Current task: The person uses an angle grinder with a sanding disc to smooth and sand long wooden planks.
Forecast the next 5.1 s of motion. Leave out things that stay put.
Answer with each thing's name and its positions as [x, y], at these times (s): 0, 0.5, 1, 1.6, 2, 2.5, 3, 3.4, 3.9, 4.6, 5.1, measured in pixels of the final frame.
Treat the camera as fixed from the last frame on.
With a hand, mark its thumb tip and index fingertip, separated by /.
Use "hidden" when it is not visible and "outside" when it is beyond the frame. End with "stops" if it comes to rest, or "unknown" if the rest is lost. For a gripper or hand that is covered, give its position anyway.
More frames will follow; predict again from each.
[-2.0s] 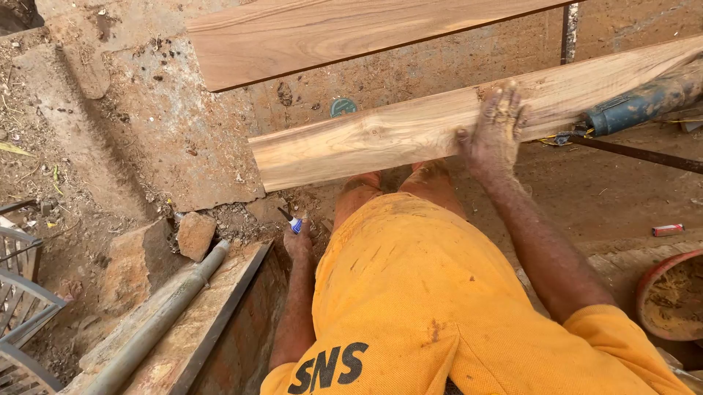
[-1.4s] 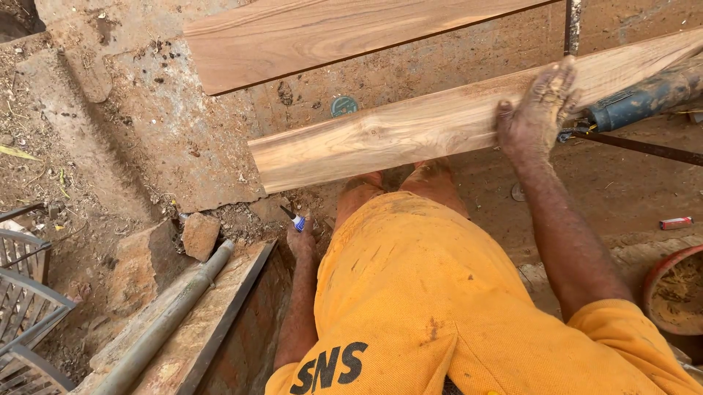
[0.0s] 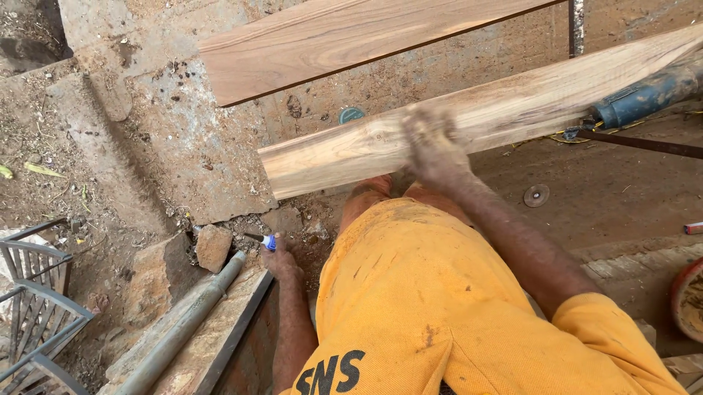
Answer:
small blue and white glue bottle: [269, 241] [254, 226] [342, 180] [428, 155] [415, 156] [416, 139] [417, 144] [420, 144] [465, 143] [515, 119] [512, 118]
black pointed glue cap: [253, 236] [235, 225] [336, 168] [428, 128] [395, 147] hidden hidden hidden [307, 155] [309, 148] [310, 148]
left hand: [280, 234]/[273, 235] [263, 214]/[259, 215] [355, 179]/[350, 170] [412, 160]/[396, 122] [400, 152]/[409, 147] [386, 157]/[389, 142] [399, 151]/[388, 145] [395, 155]/[397, 140] [317, 146]/[318, 153] [318, 141]/[314, 148] [319, 140]/[314, 148]
right hand: [400, 162]/[406, 116] [449, 132]/[492, 93] [381, 181]/[377, 138] [432, 148]/[423, 140] [423, 149]/[403, 145] [413, 125]/[400, 126] [414, 132]/[399, 129] [417, 131]/[405, 130] [470, 146]/[464, 131] [506, 116]/[512, 109] [503, 115]/[509, 107]

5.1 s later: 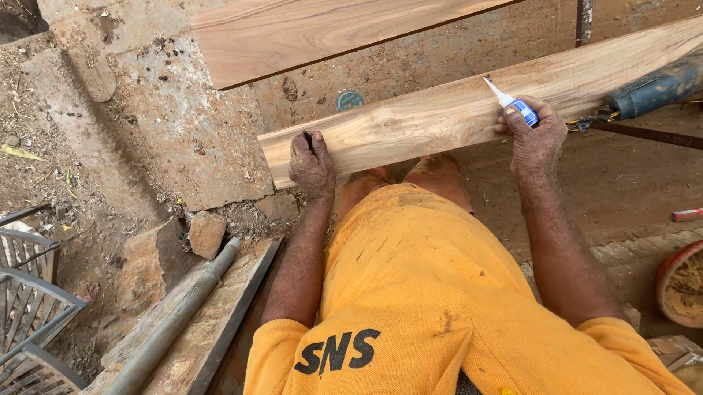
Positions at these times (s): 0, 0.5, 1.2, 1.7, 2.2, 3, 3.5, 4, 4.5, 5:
small blue and white glue bottle: [520, 111] [521, 111] [529, 112] [537, 113] [545, 112] [561, 110] [532, 114] [518, 112] [551, 112] [533, 115]
right hand: [510, 108]/[517, 99] [512, 109]/[518, 101] [517, 108]/[524, 102] [527, 108]/[534, 103] [535, 108]/[542, 103] [554, 104]/[564, 98] [522, 108]/[530, 102] [508, 108]/[514, 102] [542, 106]/[552, 101] [523, 111]/[530, 105]

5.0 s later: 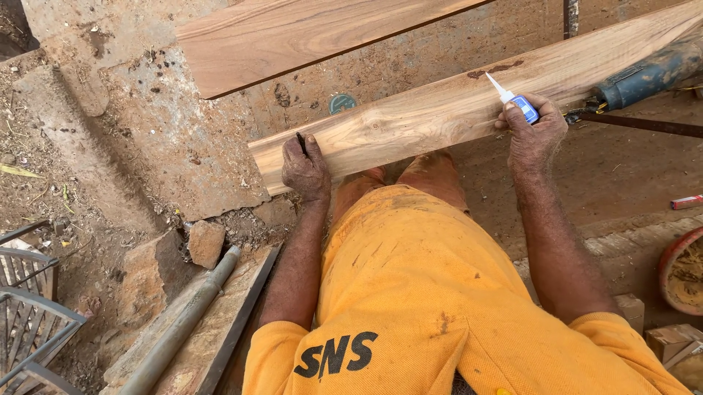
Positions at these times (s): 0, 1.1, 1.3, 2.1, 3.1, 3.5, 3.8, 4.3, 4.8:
small blue and white glue bottle: [521, 108] [544, 102] [549, 101] [554, 104] [426, 137] [420, 144] [414, 146] [396, 150] [384, 147]
black pointed glue cap: [301, 142] [302, 142] [301, 142] [303, 146] [337, 133] [354, 129] [357, 134] [371, 144] [352, 137]
left hand: [310, 135]/[303, 139] [311, 135]/[304, 140] [310, 135]/[304, 140] [315, 134]/[308, 132] [328, 128]/[327, 121] [343, 127]/[335, 116] [343, 132]/[339, 121] [361, 141]/[356, 130] [340, 133]/[339, 123]
right hand: [511, 104]/[517, 98] [536, 97]/[548, 91] [539, 95]/[551, 90] [541, 102]/[553, 96] [420, 140]/[419, 131] [413, 150]/[418, 135] [408, 152]/[410, 139] [391, 152]/[391, 139] [378, 169]/[383, 137]

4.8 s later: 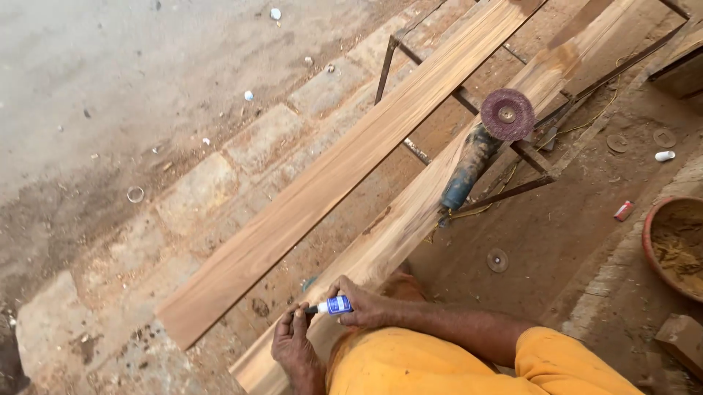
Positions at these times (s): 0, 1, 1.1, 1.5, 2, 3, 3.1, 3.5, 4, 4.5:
small blue and white glue bottle: [336, 305] [348, 282] [351, 273] [353, 248] [361, 286] [338, 273] [337, 273] [335, 271] [333, 274] [330, 290]
black pointed glue cap: [311, 311] [320, 291] [327, 281] [339, 265] [342, 298] [318, 306] [312, 312] [310, 301] [306, 309] hidden
left hand: [300, 313]/[297, 306] [310, 294]/[306, 289] [316, 282]/[311, 278] [328, 270]/[327, 265] [344, 302]/[340, 301] [325, 310]/[318, 303] [325, 309]/[316, 311] [316, 302]/[311, 300] [315, 311]/[309, 308] [320, 312]/[314, 314]
right hand: [339, 325]/[332, 298] [352, 296]/[345, 273] [354, 293]/[346, 278] [356, 247]/[347, 251] [352, 278]/[359, 286] [341, 270]/[334, 268] [338, 269]/[333, 266] [336, 268]/[333, 263] [331, 267]/[328, 268] [329, 285]/[328, 288]

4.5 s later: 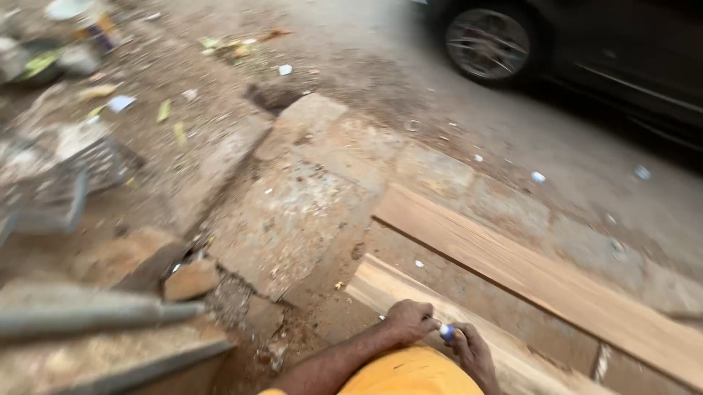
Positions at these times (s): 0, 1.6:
small blue and white glue bottle: [447, 331] [452, 349]
left hand: [441, 331]/[429, 324] [410, 314]/[407, 318]
right hand: [454, 330]/[447, 329] [446, 354]/[449, 345]

